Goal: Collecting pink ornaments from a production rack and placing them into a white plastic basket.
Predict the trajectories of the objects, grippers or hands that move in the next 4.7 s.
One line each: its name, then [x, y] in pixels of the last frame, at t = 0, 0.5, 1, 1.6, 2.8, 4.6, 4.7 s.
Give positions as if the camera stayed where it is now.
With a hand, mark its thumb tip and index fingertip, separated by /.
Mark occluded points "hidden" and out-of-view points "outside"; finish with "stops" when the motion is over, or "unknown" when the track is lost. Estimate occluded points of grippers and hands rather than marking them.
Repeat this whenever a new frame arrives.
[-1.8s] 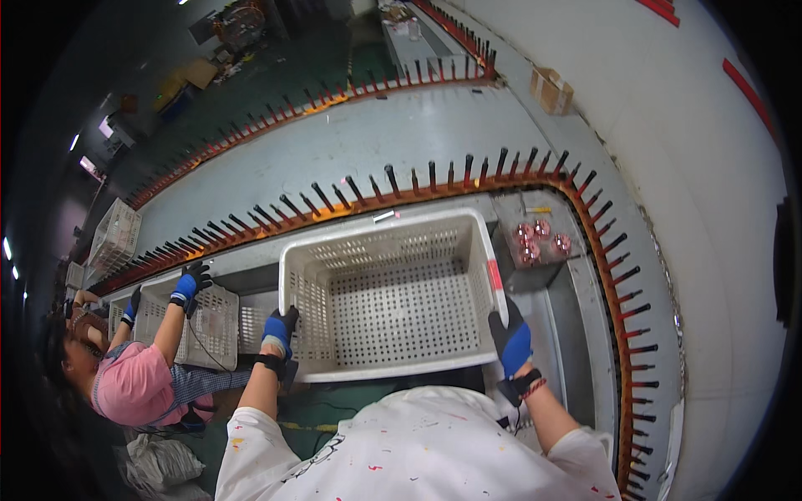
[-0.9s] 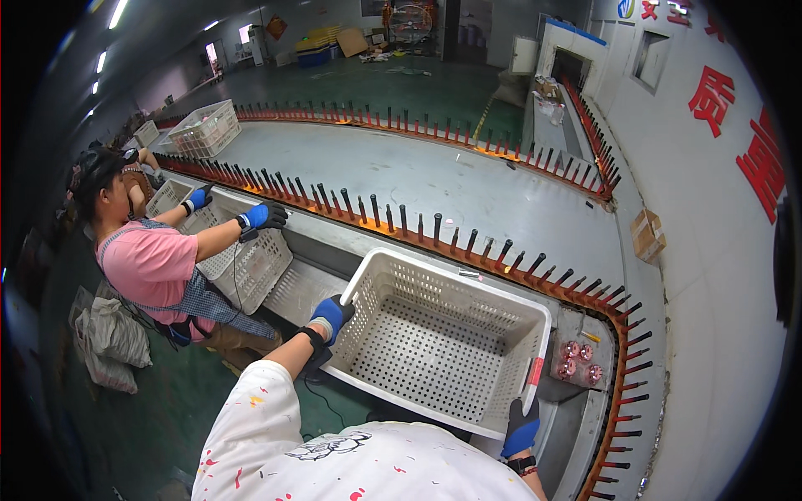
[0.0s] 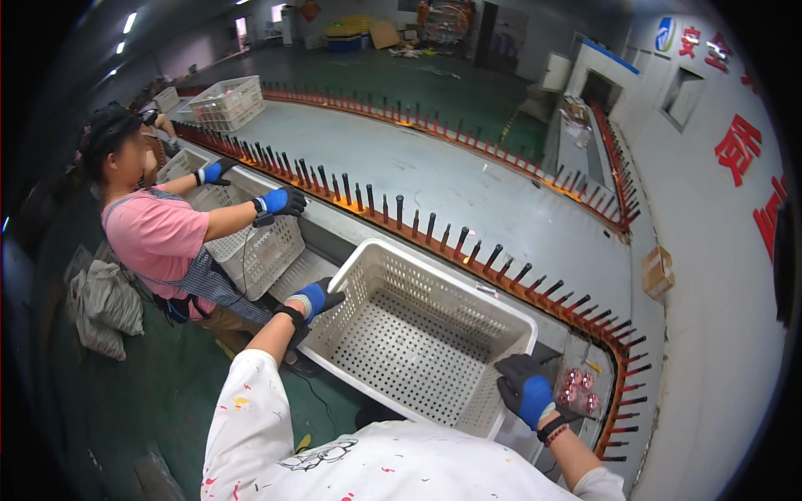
white perforated plastic basket: [416, 341] [424, 350] [427, 357] [429, 363] [426, 355] [431, 348] [433, 349]
left hand: [344, 294]/[341, 279] [357, 363]/[355, 358] [349, 371]/[346, 371] [369, 377]/[360, 376] [368, 366]/[363, 365] stops
right hand: [505, 380]/[504, 366] [495, 386]/[491, 381] [495, 384]/[489, 380] [500, 386]/[496, 381] [496, 375]/[493, 370] [500, 370]/[497, 365] [501, 370]/[498, 364]

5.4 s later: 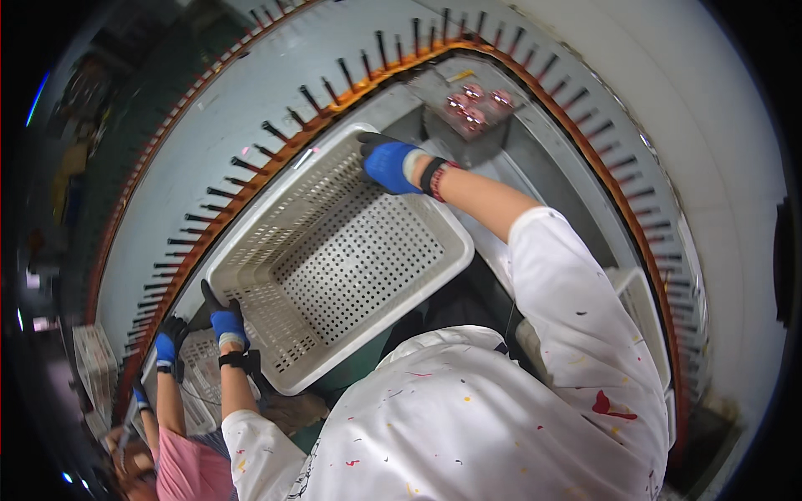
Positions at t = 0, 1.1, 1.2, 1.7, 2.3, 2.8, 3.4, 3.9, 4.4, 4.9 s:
white perforated plastic basket: [338, 257] [330, 258] [333, 259] [331, 257] [330, 266] [333, 275] [335, 272] [338, 284] stops
left hand: [235, 302]/[205, 280] [232, 302]/[232, 297] [232, 304]/[231, 299] [230, 300]/[230, 297] [227, 301]/[229, 303] [228, 312]/[229, 313] [231, 307]/[232, 310] [236, 319]/[237, 324] [233, 312]/[234, 318] [232, 315]/[230, 319]
right hand: [376, 181]/[375, 178] [502, 325]/[506, 323] [511, 329]/[515, 325] [485, 190]/[486, 167] [291, 178]/[296, 170] [323, 144]/[328, 137] [346, 185]/[344, 178] [362, 226]/[360, 225] [393, 245]/[389, 245] [394, 244]/[387, 244]

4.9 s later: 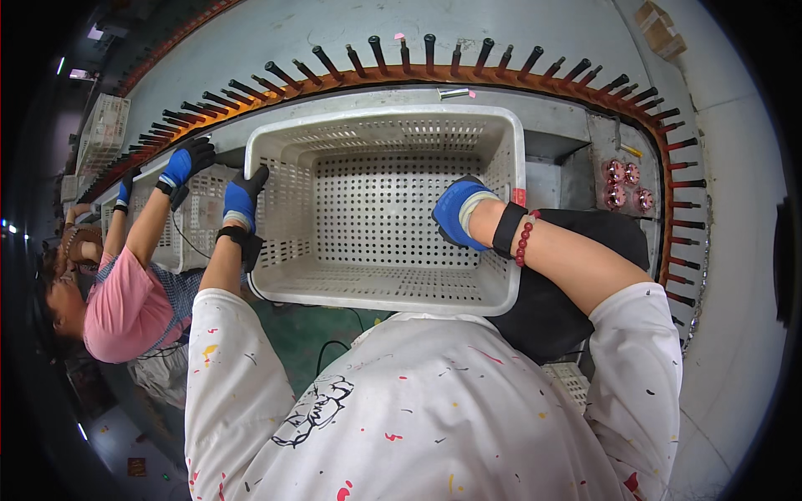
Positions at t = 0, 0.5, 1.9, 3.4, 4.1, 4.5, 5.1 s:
left hand: [265, 169]/[260, 170] [266, 171]/[259, 171] [258, 182]/[250, 180] [271, 185]/[265, 188] stops
right hand: [465, 231]/[458, 225] [457, 254]/[454, 251] [435, 277]/[444, 268] [445, 293]/[444, 275] [429, 305]/[456, 287] [431, 301]/[457, 281] [434, 287]/[449, 273]

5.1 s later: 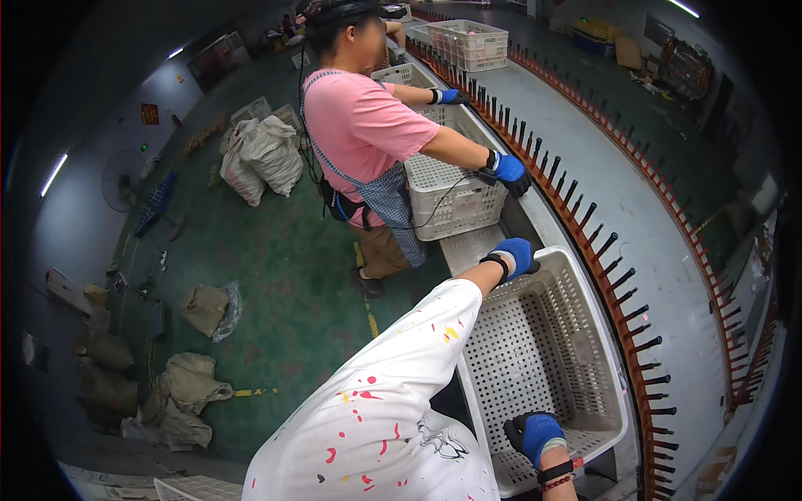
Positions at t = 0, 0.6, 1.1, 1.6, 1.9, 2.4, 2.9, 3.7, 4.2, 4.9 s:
white perforated plastic basket: [536, 366] [535, 363] [533, 372] [527, 346] stops
left hand: [534, 266]/[527, 258] [531, 263]/[522, 255] [543, 268]/[535, 262] [535, 247]/[531, 242] stops
right hand: [508, 425]/[518, 430] [506, 421]/[516, 426] [505, 426]/[513, 430] [522, 410]/[523, 409] [522, 409]/[522, 407] [519, 411]/[518, 407] stops

